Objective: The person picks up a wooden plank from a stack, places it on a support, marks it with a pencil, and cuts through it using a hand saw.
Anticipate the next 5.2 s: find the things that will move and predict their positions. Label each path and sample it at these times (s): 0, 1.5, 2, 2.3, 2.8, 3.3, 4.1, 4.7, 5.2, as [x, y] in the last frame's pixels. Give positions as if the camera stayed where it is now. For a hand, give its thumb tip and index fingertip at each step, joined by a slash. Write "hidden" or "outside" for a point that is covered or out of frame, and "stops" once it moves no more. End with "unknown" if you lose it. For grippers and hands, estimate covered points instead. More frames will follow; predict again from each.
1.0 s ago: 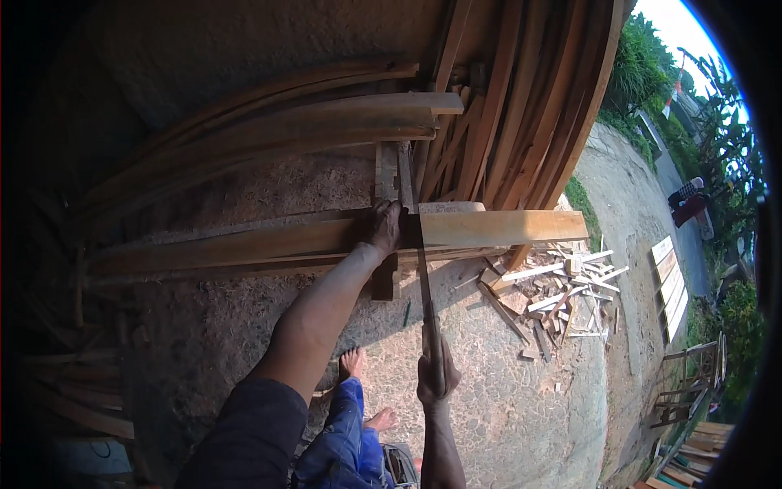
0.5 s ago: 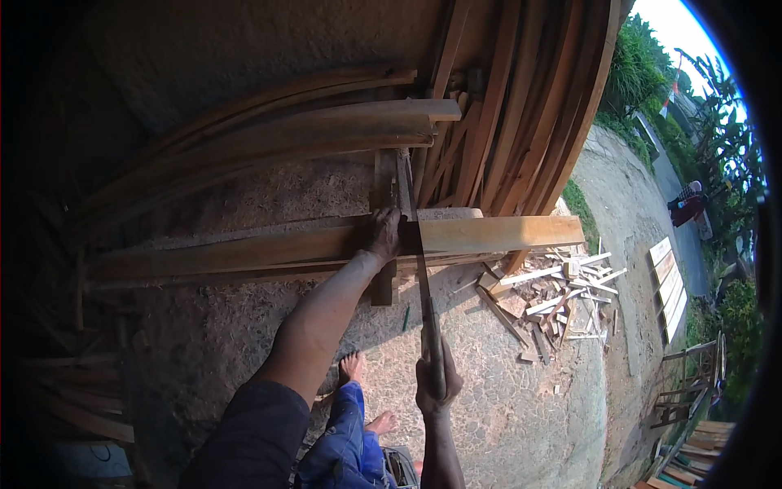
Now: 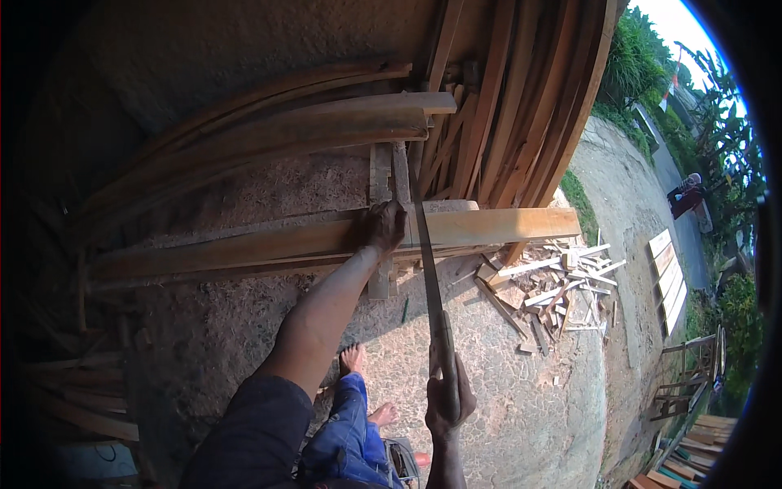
hand saw: [436, 311] [432, 292] [432, 304] [436, 288] [431, 289] [432, 307] [435, 292] [433, 329] [431, 303]
right hand: [436, 379]/[457, 356] [432, 348]/[450, 322] [434, 359]/[449, 335] [431, 338]/[449, 313] [430, 343]/[448, 318] [431, 371]/[444, 346] [431, 351]/[448, 330] [429, 393]/[441, 373] [426, 360]/[440, 342]

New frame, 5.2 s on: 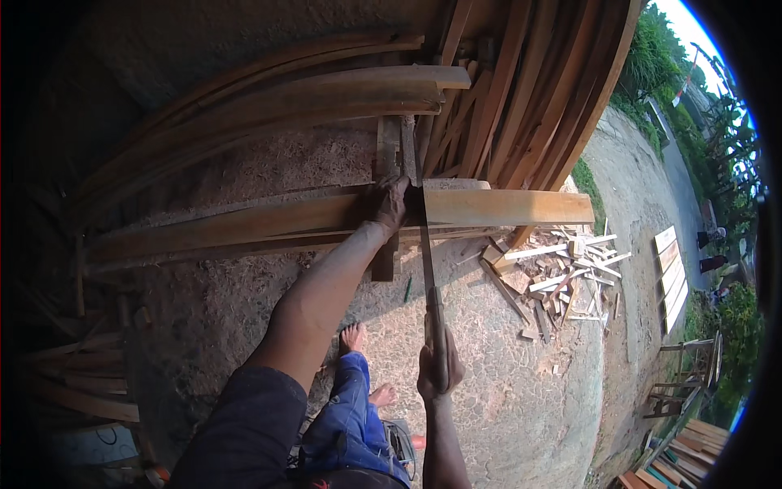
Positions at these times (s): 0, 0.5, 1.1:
hand saw: [431, 286] [429, 276] [443, 298]
right hand: [426, 347]/[441, 329] [425, 334]/[445, 312] [435, 374]/[452, 353]

